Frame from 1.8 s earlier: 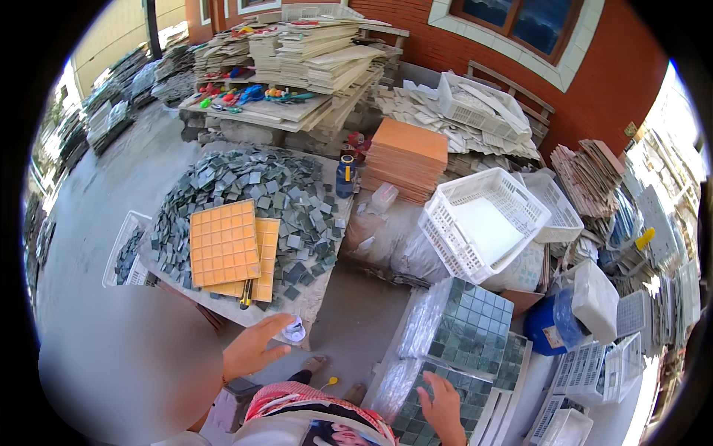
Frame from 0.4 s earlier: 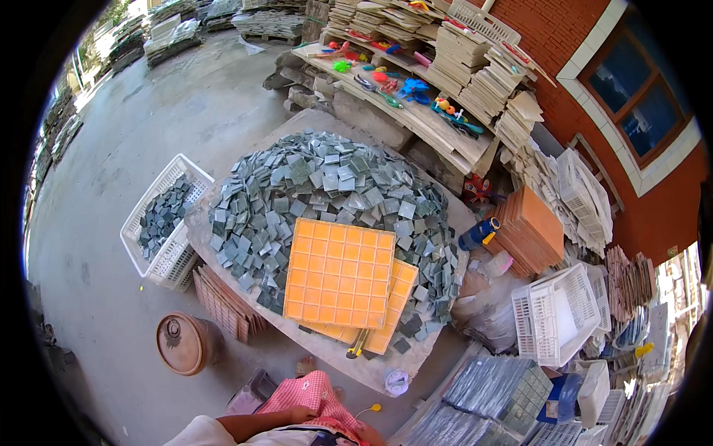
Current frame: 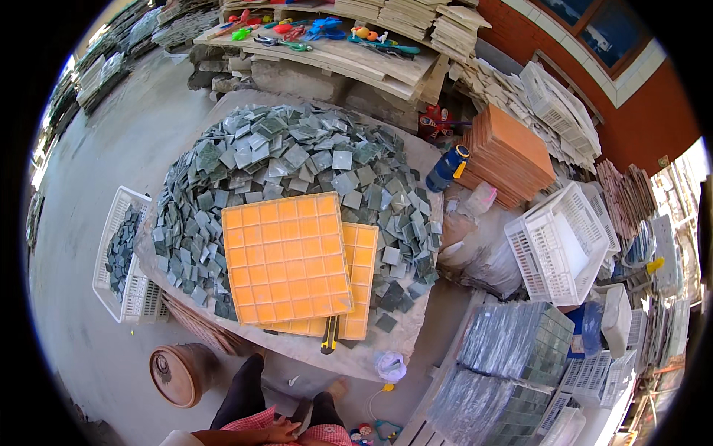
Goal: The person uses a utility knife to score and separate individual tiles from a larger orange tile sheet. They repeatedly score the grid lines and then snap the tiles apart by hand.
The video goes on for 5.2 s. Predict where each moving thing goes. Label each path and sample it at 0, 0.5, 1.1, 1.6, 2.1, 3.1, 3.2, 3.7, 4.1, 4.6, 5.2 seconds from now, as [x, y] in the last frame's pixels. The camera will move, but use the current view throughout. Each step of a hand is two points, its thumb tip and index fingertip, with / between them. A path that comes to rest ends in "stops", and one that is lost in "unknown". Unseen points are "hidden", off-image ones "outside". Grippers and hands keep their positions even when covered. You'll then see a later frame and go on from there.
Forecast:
yellow and black utility knife: [330, 334] [330, 334] [330, 334] [331, 336] [340, 362] [327, 433] [324, 432] [327, 414] [324, 388] [316, 402] [317, 406]
orange grid tile sheet: [286, 259] [286, 259] [286, 259] [286, 259] [294, 270] [276, 380] [275, 380] [276, 376] [279, 372] stops
left hand: [296, 434]/[297, 419] [273, 346]/[271, 338] [256, 423]/[256, 417] [217, 428]/[220, 420] [207, 355]/[211, 355] [209, 427]/[213, 424] [209, 425]/[212, 422] [234, 403]/[232, 396] [249, 388]/[250, 380] [255, 397]/[257, 394] [256, 403]/[258, 402]
right hand: [318, 428]/[310, 427] [304, 361]/[307, 361] [271, 404]/[276, 402] [263, 396]/[279, 395] [283, 415]/[297, 412] outside outside [285, 433]/[289, 427] [290, 414]/[286, 405] [281, 414]/[282, 406] [278, 417]/[280, 409]

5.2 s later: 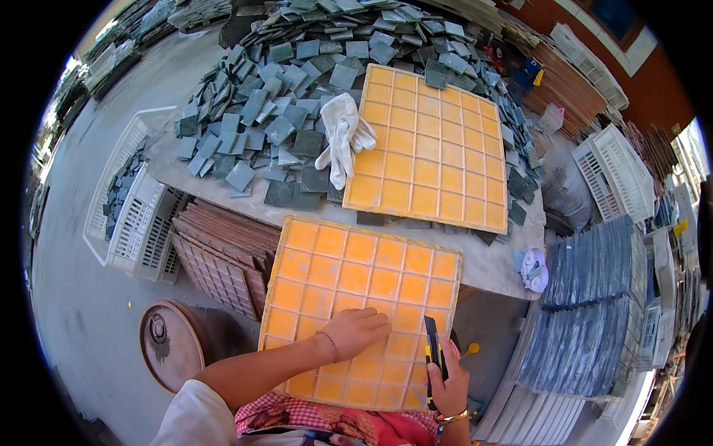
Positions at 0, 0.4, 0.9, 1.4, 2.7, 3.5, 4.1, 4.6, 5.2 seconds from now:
yellow and black utility knife: [436, 359] [423, 366] [439, 362] [461, 364] [338, 382] [257, 339] [253, 343] [323, 362] [403, 303]
orange grid tile sheet: [361, 316] [346, 317] [361, 320] [389, 326] [287, 321] [266, 303] [283, 309] [293, 310] [328, 309]
left hand: [375, 337]/[382, 332] [363, 337]/[370, 330] [370, 258]/[366, 257] [376, 248]/[373, 246] [236, 318]/[235, 309] [220, 295]/[232, 302] [225, 300]/[240, 304] [230, 307]/[219, 281] [269, 298]/[250, 258]
right hand: [434, 365]/[442, 339] [420, 369]/[432, 345] [436, 367]/[449, 343] [457, 372]/[469, 349] [335, 392]/[350, 362] [256, 345]/[263, 317] [253, 350]/[259, 322] [317, 368]/[332, 341] [404, 313]/[411, 279]

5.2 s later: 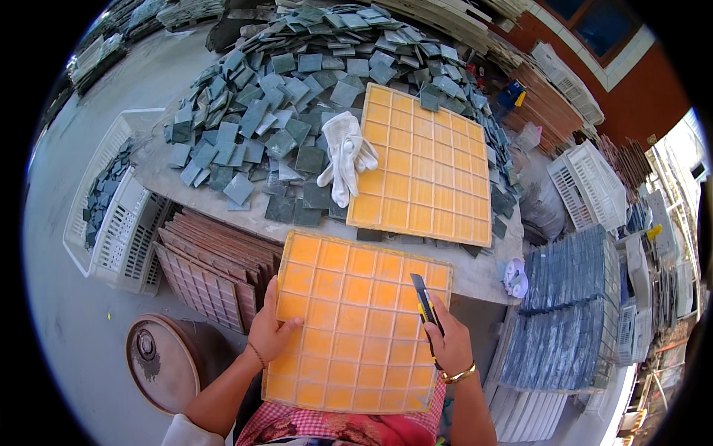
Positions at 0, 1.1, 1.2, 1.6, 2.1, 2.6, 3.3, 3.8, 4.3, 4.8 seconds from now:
yellow and black utility knife: [429, 314] [467, 309] [467, 309] [462, 314] [461, 325] [468, 312] [466, 321] [464, 319] [469, 343] [457, 335]
orange grid tile sheet: [359, 324] [398, 317] [398, 316] [395, 314] [395, 317] [395, 317] [398, 316] [395, 319] [402, 323] [391, 325]
left hand: [298, 318]/[273, 278] [333, 309]/[321, 271] [333, 308]/[321, 270] [331, 307]/[317, 269] [332, 308]/[316, 272] [333, 309]/[318, 273] [339, 307]/[323, 272] [336, 309]/[321, 275] [342, 313]/[325, 277] [331, 315]/[317, 279]
right hand: [430, 323]/[435, 294] [474, 318]/[468, 295] [473, 319]/[467, 296] [468, 327]/[465, 302] [470, 336]/[464, 314] [479, 321]/[469, 303] [477, 328]/[466, 310] [472, 329]/[465, 309] [477, 352]/[471, 330] [466, 346]/[459, 324]

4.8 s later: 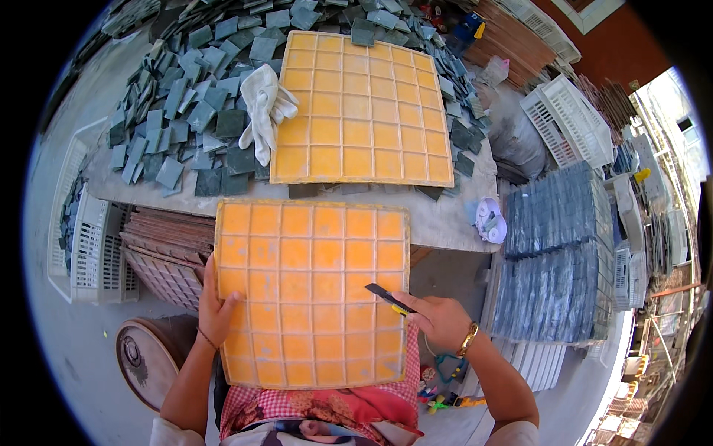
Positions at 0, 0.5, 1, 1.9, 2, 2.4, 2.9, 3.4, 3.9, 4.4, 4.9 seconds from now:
yellow and black utility knife: [397, 304] [410, 326] [405, 348] [439, 354] [450, 353] [455, 305] [446, 308] [463, 340] [473, 337] [448, 378] [437, 371]
orange grid tile sheet: [312, 295] [316, 288] [318, 297] [316, 304] [318, 302] [334, 301] [330, 299] [326, 302] [342, 296] [336, 302] [333, 305]
left hand: [237, 290]/[214, 251] [241, 286]/[217, 246] [244, 294]/[219, 254] [401, 322]/[406, 310] [413, 315]/[416, 306] [425, 307]/[422, 304] [388, 300]/[379, 301] [426, 277]/[425, 272] [435, 273]/[441, 268] [432, 272]/[433, 267] [210, 264]/[206, 275]
right hand: [412, 317]/[398, 289] [417, 341]/[416, 310] [403, 356]/[410, 327] [439, 358]/[453, 332] [448, 360]/[464, 334] [454, 315]/[462, 283] [444, 316]/[448, 286] [464, 340]/[470, 317] [471, 337]/[483, 312] [445, 387]/[452, 363] [432, 382]/[439, 357]

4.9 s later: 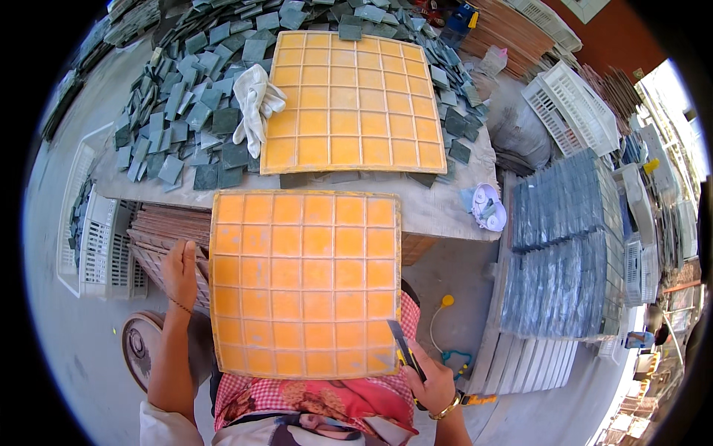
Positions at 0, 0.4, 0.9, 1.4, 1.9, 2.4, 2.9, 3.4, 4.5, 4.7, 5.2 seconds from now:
yellow and black utility knife: [409, 358] [367, 340] [353, 339] [364, 358] [389, 364] [340, 376] [289, 384] [272, 389] outside outside outside
orange grid tile sheet: [305, 287] [296, 282] [291, 281] [275, 285] [301, 289] [282, 289] [256, 293] [261, 294] [90, 256] [48, 323] [98, 371]
left hand: [196, 245]/[194, 256] [206, 284]/[208, 277] [207, 285]/[209, 275] [247, 315]/[237, 297] [347, 323]/[346, 319] [160, 282]/[166, 302] [177, 324]/[181, 330] [173, 326]/[176, 333] unknown
right hand: [405, 370]/[411, 344] [368, 355]/[371, 326] [347, 359]/[351, 331] [362, 370]/[371, 343] [387, 372]/[396, 346] [343, 388]/[344, 362] [291, 397]/[290, 372] [273, 402]/[273, 378] outside outside outside

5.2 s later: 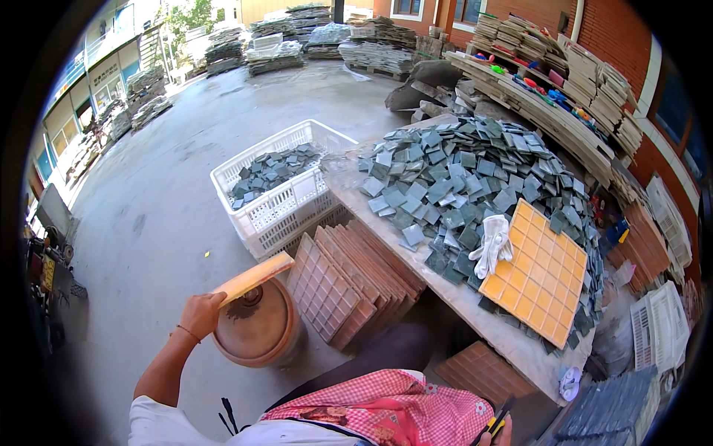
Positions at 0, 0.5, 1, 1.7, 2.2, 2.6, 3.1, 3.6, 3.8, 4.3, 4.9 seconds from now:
yellow and black utility knife: [494, 425] [497, 412] [522, 413] [562, 403] [567, 434] [578, 443] outside [566, 440] [551, 406] [534, 363] [522, 305]
orange grid tile sheet: [252, 279] [244, 240] [317, 295] [336, 285] stops
dusty pale orange grid tile sheet: [481, 374] [481, 374] [481, 374] [481, 374] [495, 373] [498, 399] [553, 376] [440, 341] [439, 359] [434, 364] [437, 368]
left hand: [215, 302]/[222, 291] [207, 241]/[213, 229] [319, 277]/[312, 268] [526, 281]/[524, 284] [546, 369]/[548, 355] [549, 401]/[552, 402] [597, 391]/[604, 382] [441, 364]/[455, 340] [427, 350]/[440, 337] [446, 309]/[452, 287] [461, 292]/[467, 271]
right hand: [495, 430]/[510, 414] [494, 422]/[512, 405] [521, 417]/[534, 403] [558, 410]/[568, 398] [567, 439]/[569, 433] outside/[577, 444] outside [566, 443]/[584, 432] [549, 408]/[567, 394] [528, 365]/[539, 354] [520, 312]/[522, 296]

